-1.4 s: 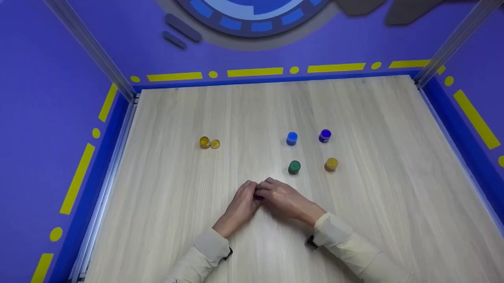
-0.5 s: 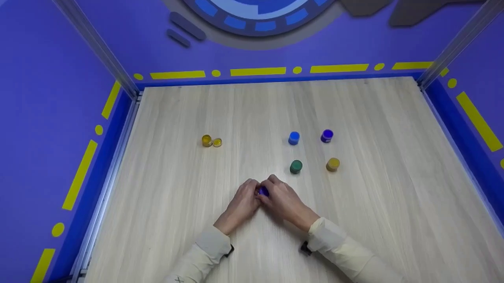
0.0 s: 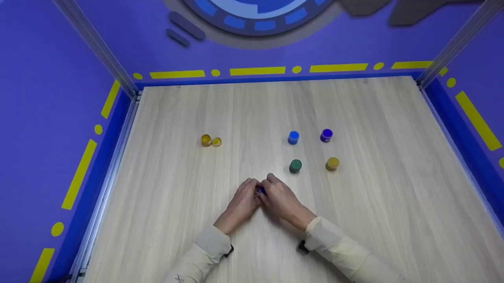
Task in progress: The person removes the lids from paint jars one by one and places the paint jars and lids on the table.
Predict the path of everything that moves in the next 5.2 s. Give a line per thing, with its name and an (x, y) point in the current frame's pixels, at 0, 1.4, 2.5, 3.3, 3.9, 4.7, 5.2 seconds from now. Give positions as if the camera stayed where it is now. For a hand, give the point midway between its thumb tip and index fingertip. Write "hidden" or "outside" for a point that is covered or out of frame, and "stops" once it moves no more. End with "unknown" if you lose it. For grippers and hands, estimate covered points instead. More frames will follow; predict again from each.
right hand: (263, 193) (270, 185) (263, 196) (264, 186) (262, 194) (262, 199) (265, 185)

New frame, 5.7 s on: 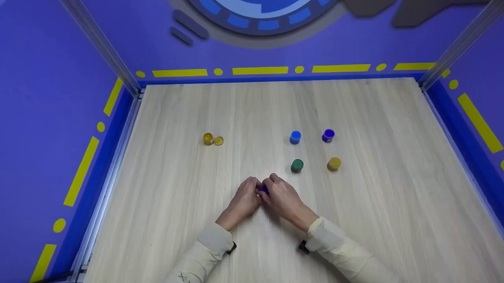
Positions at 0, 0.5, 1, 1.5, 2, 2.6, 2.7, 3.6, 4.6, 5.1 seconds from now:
right hand: (264, 192) (266, 193) (263, 197) (267, 186) (264, 191) (264, 193) (263, 192) (265, 194) (271, 189) (275, 188)

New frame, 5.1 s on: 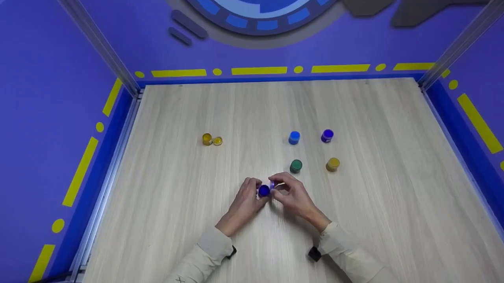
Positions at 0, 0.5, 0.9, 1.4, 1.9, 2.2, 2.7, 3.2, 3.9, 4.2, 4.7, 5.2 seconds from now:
purple paint jar: (264, 191) (263, 190) (260, 188) (251, 185) (237, 181) (226, 177) (209, 168) (204, 161) stops
purple paint jar lid: (272, 186) (274, 185) (274, 184) (271, 182) (267, 182) (265, 180) (262, 180) (258, 178) (242, 166) (236, 158) (224, 155) (219, 159)
left hand: (268, 193) (267, 194) (264, 193) (256, 189) (242, 185) (231, 180) (214, 171) (208, 165) stops
right hand: (273, 189) (275, 188) (275, 187) (271, 185) (269, 185) (266, 183) (263, 183) (259, 180) (242, 169) (233, 161) (224, 159) (220, 162)

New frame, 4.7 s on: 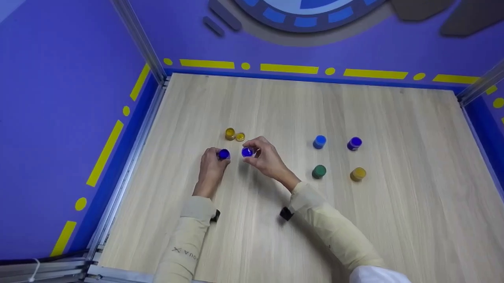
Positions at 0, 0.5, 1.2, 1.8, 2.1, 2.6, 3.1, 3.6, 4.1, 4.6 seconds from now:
right hand: (247, 157) (241, 159) (239, 161) (239, 160) (239, 160) (245, 155) (256, 158) (268, 159) (297, 157) (318, 159)

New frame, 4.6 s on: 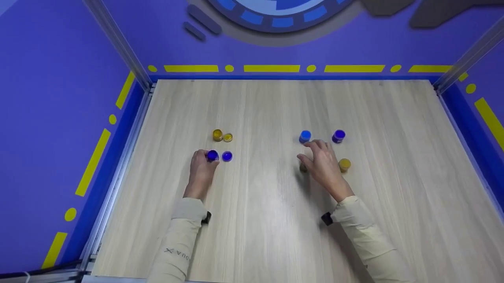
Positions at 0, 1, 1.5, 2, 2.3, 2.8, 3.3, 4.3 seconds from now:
green paint jar: (303, 167) (305, 166) (298, 171) (286, 179) (275, 185) (263, 192) (261, 195) (259, 195)
left hand: (217, 161) (217, 161) (217, 161) (224, 181) (246, 192) (262, 199) stops
right hand: (304, 153) (303, 166) (296, 174) (284, 183) (273, 188) (262, 195) (262, 196) (263, 199)

